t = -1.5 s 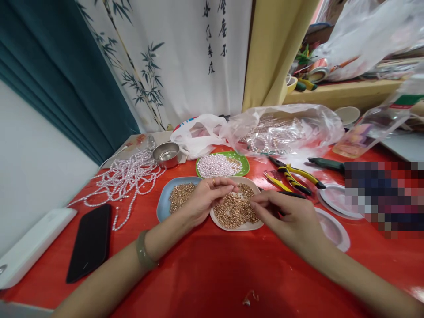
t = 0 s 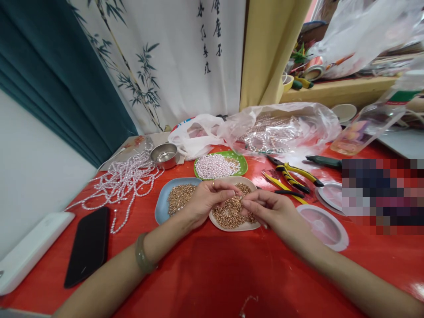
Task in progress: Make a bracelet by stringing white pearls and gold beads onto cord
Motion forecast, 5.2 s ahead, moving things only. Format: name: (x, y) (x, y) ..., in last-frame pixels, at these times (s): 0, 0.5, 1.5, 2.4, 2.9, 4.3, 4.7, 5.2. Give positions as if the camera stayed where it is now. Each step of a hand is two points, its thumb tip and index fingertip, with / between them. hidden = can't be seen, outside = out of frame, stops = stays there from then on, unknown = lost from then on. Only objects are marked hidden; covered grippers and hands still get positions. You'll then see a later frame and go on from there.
clear cord strung with gold beads and pearls: (248, 302) hidden hidden (246, 313) (246, 313) (248, 303) stops
left hand: (238, 193)/(238, 192) (200, 182)/(203, 179) (220, 193)/(222, 189) (230, 203)/(231, 198) (232, 204)/(232, 199) (233, 204)/(233, 200) stops
right hand: (241, 201)/(243, 210) (241, 198)/(238, 193) (243, 198)/(246, 212) (241, 213)/(245, 227) (245, 217)/(245, 229) (248, 207)/(240, 206) (250, 208)/(241, 209) (249, 213)/(239, 213)

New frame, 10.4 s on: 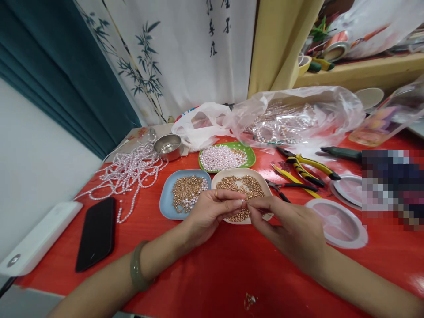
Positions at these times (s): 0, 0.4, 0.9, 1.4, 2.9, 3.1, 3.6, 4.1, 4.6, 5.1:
clear cord strung with gold beads and pearls: (250, 301) (250, 301) (248, 301) (246, 302) outside hidden hidden hidden (237, 312) (243, 314)
small yellow-handled cutters: (288, 176) (288, 176) (288, 176) (288, 176) (288, 176) (288, 176) (282, 158) (256, 199) (251, 198) (252, 201)
left hand: (246, 203)/(244, 197) (246, 203)/(243, 197) (246, 203)/(243, 198) (244, 202)/(242, 197) (248, 201)/(246, 201) (242, 195)/(238, 194) (235, 191)/(236, 186) (235, 190)/(237, 187) (238, 194)/(237, 190) (241, 195)/(238, 194)
right hand: (257, 204)/(251, 210) (258, 205)/(251, 210) (258, 204)/(254, 213) (255, 203)/(250, 209) (234, 177)/(229, 186) (276, 162)/(272, 158) (281, 157)/(278, 159) (251, 200)/(252, 209) (249, 199)/(252, 204) (253, 199)/(259, 207)

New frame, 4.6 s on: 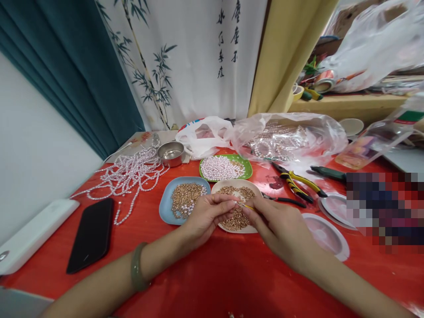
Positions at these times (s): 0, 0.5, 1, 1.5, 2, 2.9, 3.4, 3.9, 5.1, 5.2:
clear cord strung with gold beads and pearls: (231, 314) (236, 316) (235, 314) (232, 317) (229, 315) (233, 208) (235, 207) (236, 207) (239, 211) (239, 211)
small yellow-handled cutters: (248, 208) (247, 210) (248, 210) (255, 197) (261, 186) (280, 194) stops
left hand: (236, 203)/(236, 199) (238, 205)/(236, 203) (239, 205)/(237, 205) (237, 201)/(236, 205) (236, 201)/(238, 205) (235, 199)/(236, 197) (234, 199)/(237, 196) (235, 202)/(238, 198) (240, 206)/(243, 204) (241, 207)/(243, 207)
right hand: (246, 209)/(247, 214) (249, 209)/(254, 217) (244, 210)/(255, 230) (271, 200)/(252, 197) (254, 193)/(257, 208) (240, 213)/(242, 223) (239, 212)/(242, 221) (239, 211)/(242, 220) (237, 211)/(240, 221) (237, 211)/(240, 217)

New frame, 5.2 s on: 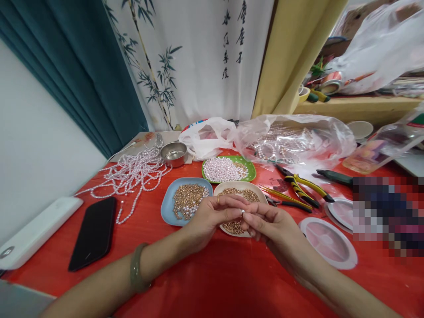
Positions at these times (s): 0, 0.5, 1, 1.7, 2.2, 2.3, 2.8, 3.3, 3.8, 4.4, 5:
clear cord strung with gold beads and pearls: (242, 215) (245, 212) (256, 234) (256, 225) (266, 212) (263, 207) (258, 205) (258, 205) (258, 205) (261, 203) (261, 201)
left hand: (244, 211)/(246, 210) (246, 206)/(250, 209) (210, 144)/(210, 143) (208, 152)/(212, 153) (272, 203)/(270, 203) (266, 197)/(265, 199) (260, 194)/(260, 193) (258, 204)/(260, 202) (258, 205)/(257, 203) (257, 202)/(261, 199) (259, 200)/(252, 196)
right hand: (240, 214)/(243, 221) (246, 213)/(248, 216) (251, 218)/(252, 218) (252, 214)/(253, 216) (265, 207)/(258, 203) (266, 206)/(258, 202) (259, 209)/(257, 204) (261, 205)/(261, 205) (259, 203)/(259, 204) (262, 201)/(264, 205) (263, 205)/(265, 205)

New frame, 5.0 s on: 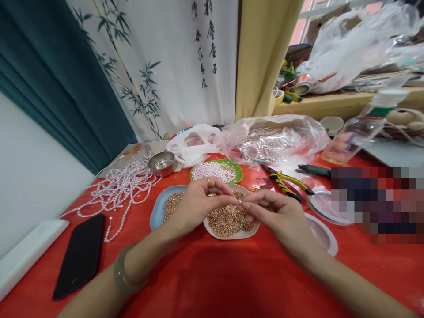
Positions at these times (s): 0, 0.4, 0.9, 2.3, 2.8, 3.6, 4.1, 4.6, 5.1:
clear cord strung with gold beads and pearls: (240, 201) (240, 200) (238, 201) (240, 208) (241, 207) (241, 209) (237, 214) (239, 210) (240, 203)
left hand: (237, 200)/(231, 198) (240, 201)/(238, 197) (237, 197)/(235, 197) (242, 204)/(241, 205) (244, 204)/(241, 207) (244, 205)/(241, 207) (235, 214)/(244, 217) (239, 210)/(245, 210) (237, 201)/(246, 203)
right hand: (242, 205)/(244, 205) (241, 201)/(242, 200) (243, 203)/(240, 203) (244, 210)/(243, 211) (244, 209)/(244, 210) (244, 211)/(246, 217) (240, 215)/(248, 223) (240, 208)/(247, 218) (241, 203)/(245, 212)

